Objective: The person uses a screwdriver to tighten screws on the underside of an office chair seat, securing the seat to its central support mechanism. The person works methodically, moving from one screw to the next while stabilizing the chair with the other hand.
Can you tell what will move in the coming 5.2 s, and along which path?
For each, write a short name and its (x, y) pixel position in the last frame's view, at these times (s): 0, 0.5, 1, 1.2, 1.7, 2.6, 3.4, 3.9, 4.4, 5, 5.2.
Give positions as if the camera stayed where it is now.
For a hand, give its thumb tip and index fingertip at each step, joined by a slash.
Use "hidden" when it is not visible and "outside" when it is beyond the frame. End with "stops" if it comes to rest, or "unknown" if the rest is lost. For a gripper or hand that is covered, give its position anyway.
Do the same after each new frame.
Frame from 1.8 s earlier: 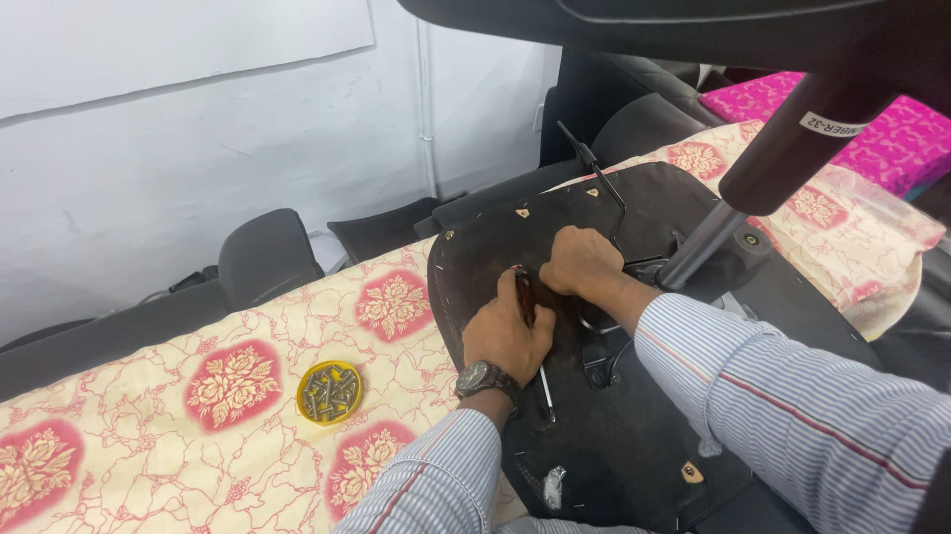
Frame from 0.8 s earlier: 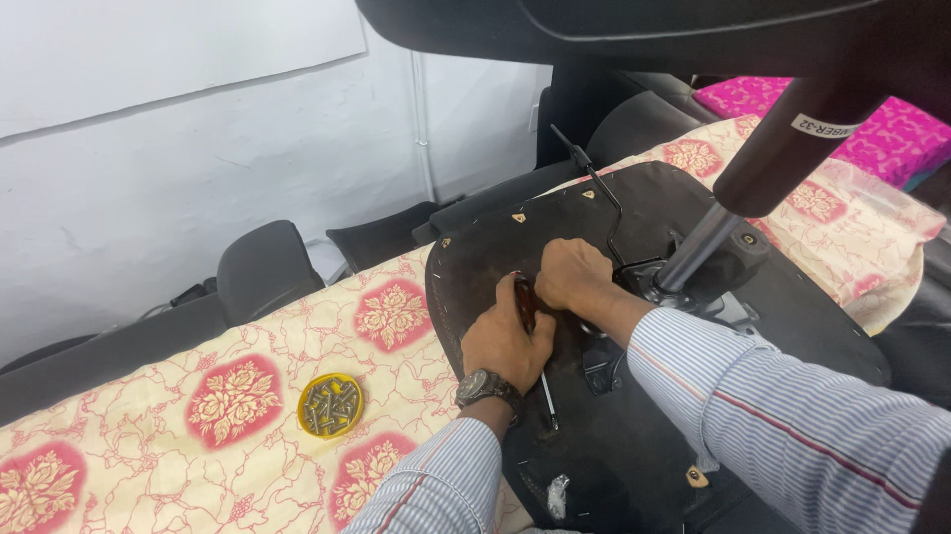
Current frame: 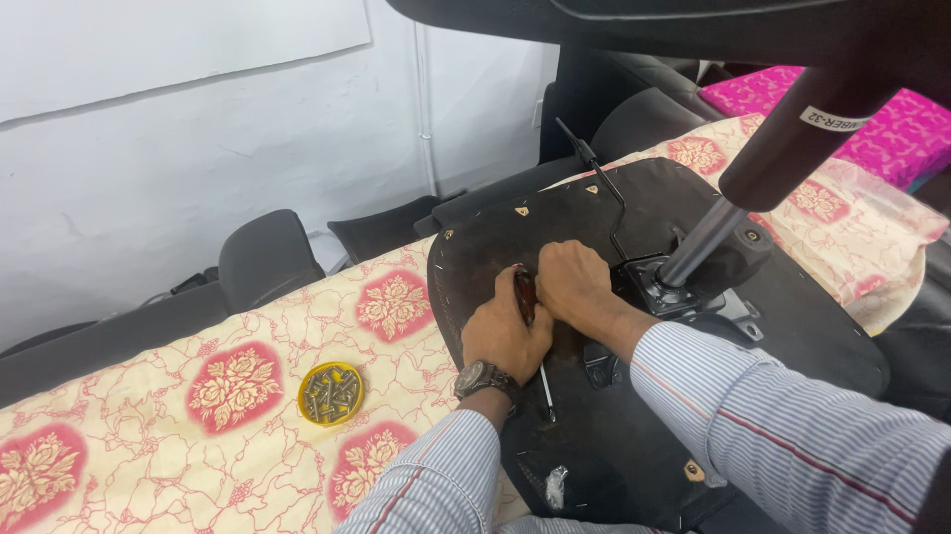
screwdriver with dark red handle: (535, 338) (534, 338) (533, 339) (534, 340) (535, 339) (536, 341) (536, 342) (536, 341) (536, 340) (535, 313) (592, 289)
left hand: (541, 306)/(514, 265) (541, 308)/(512, 265) (540, 307)/(511, 265) (541, 307)/(511, 265) (542, 310)/(512, 267) (543, 310)/(513, 267) (544, 310)/(513, 268) (542, 309)/(509, 272) (544, 308)/(511, 270) (536, 274)/(504, 258) (570, 264)/(557, 256)
right hand: (543, 280)/(556, 276) (551, 272)/(552, 264) (542, 277)/(557, 263) (540, 273)/(554, 263) (546, 272)/(556, 261) (548, 274)/(562, 267) (539, 271)/(567, 266) (552, 274)/(563, 266) (544, 276)/(563, 271) (548, 237)/(553, 249) (563, 232)/(566, 218)

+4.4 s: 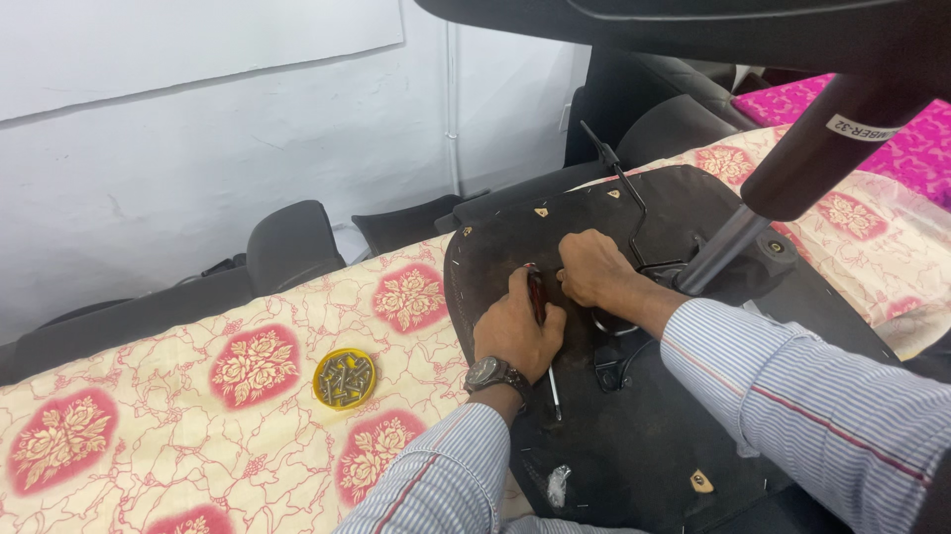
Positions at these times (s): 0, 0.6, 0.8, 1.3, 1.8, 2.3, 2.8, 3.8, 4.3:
screwdriver with dark red handle: (545, 338) (546, 312) (604, 292) (613, 217) (605, 219) (593, 222) (588, 218) (586, 220) (579, 228)
left hand: (554, 307)/(525, 268) (549, 273)/(518, 256) (583, 265)/(571, 257) (573, 279)/(557, 274) (570, 275)/(552, 270) (571, 276)/(552, 272) (570, 276)/(551, 270) (569, 274)/(556, 268) (562, 282)/(560, 269)
right hand: (559, 277)/(578, 273) (563, 238)/(568, 251) (578, 233)/(582, 220) (625, 171)/(665, 146) (615, 180)/(654, 153) (599, 198)/(624, 141) (598, 183)/(608, 135) (585, 191)/(606, 146) (574, 190)/(585, 153)

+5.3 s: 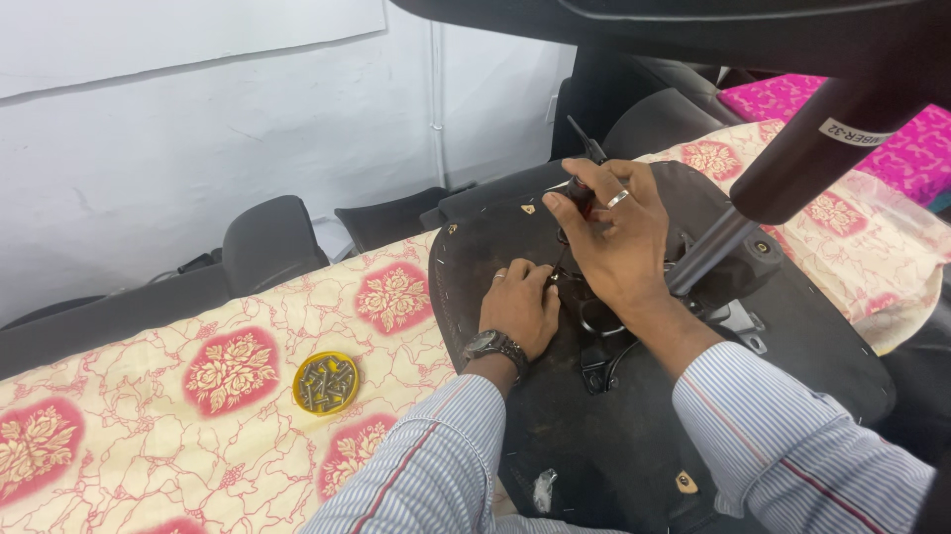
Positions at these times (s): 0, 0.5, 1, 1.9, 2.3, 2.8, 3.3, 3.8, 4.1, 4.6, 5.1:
right hand: (554, 199)/(569, 160) (548, 202)/(559, 163) (566, 193)/(575, 156) (559, 201)/(576, 158) (574, 194)/(592, 157) (593, 186)/(603, 153) (582, 178)/(586, 135) (565, 179)/(568, 141) (565, 183)/(577, 149) (562, 187)/(580, 145) (561, 188)/(576, 153)

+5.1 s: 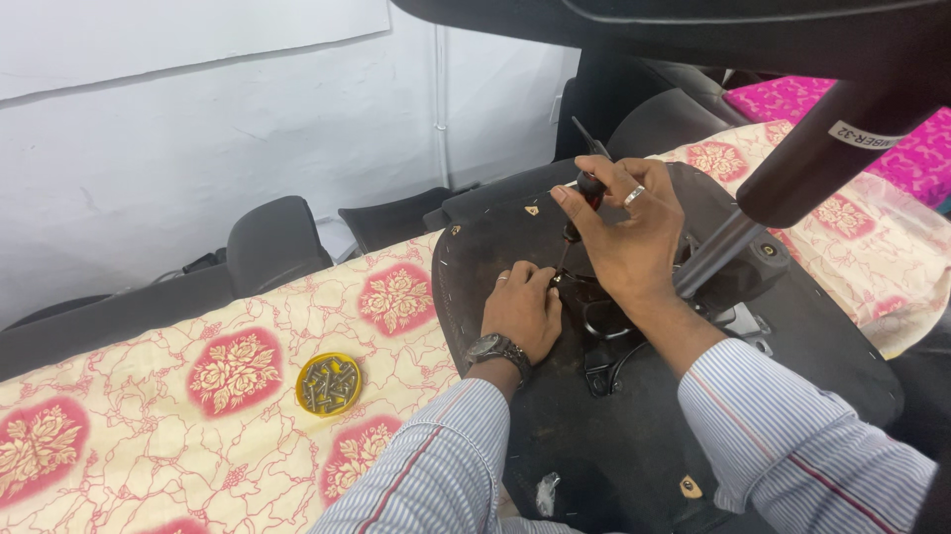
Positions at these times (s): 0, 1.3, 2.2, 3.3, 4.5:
screwdriver with dark red handle: (574, 230) (576, 222) (579, 225) (581, 227) (571, 284)
left hand: (553, 293)/(552, 274) (548, 294)/(545, 276) (547, 297)/(544, 277) (547, 297)/(545, 276) (579, 296)/(570, 315)
right hand: (564, 192)/(580, 156) (582, 188)/(593, 145) (586, 182)/(598, 148) (575, 192)/(596, 152) (622, 226)/(623, 205)

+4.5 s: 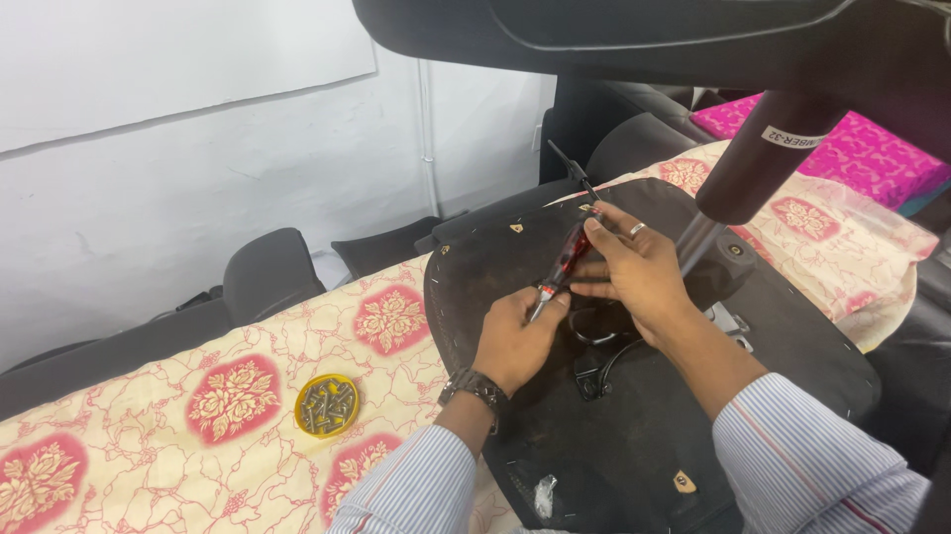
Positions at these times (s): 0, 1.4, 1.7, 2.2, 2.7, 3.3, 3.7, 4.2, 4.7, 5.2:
screwdriver with dark red handle: (551, 285) (416, 381) (423, 364) (415, 385) stops
left hand: (560, 296)/(555, 315) (440, 391)/(408, 395) (457, 363)/(420, 350) (516, 346)/(490, 309) (523, 351)/(503, 319) stops
right hand: (594, 228)/(596, 210) (538, 299)/(534, 268) (546, 284)/(542, 256) (541, 293)/(552, 281) (541, 290)/(558, 283) (543, 299)/(547, 286) (535, 294)/(546, 273) (539, 285)/(554, 278) (529, 290)/(547, 277) (538, 297)/(548, 285)

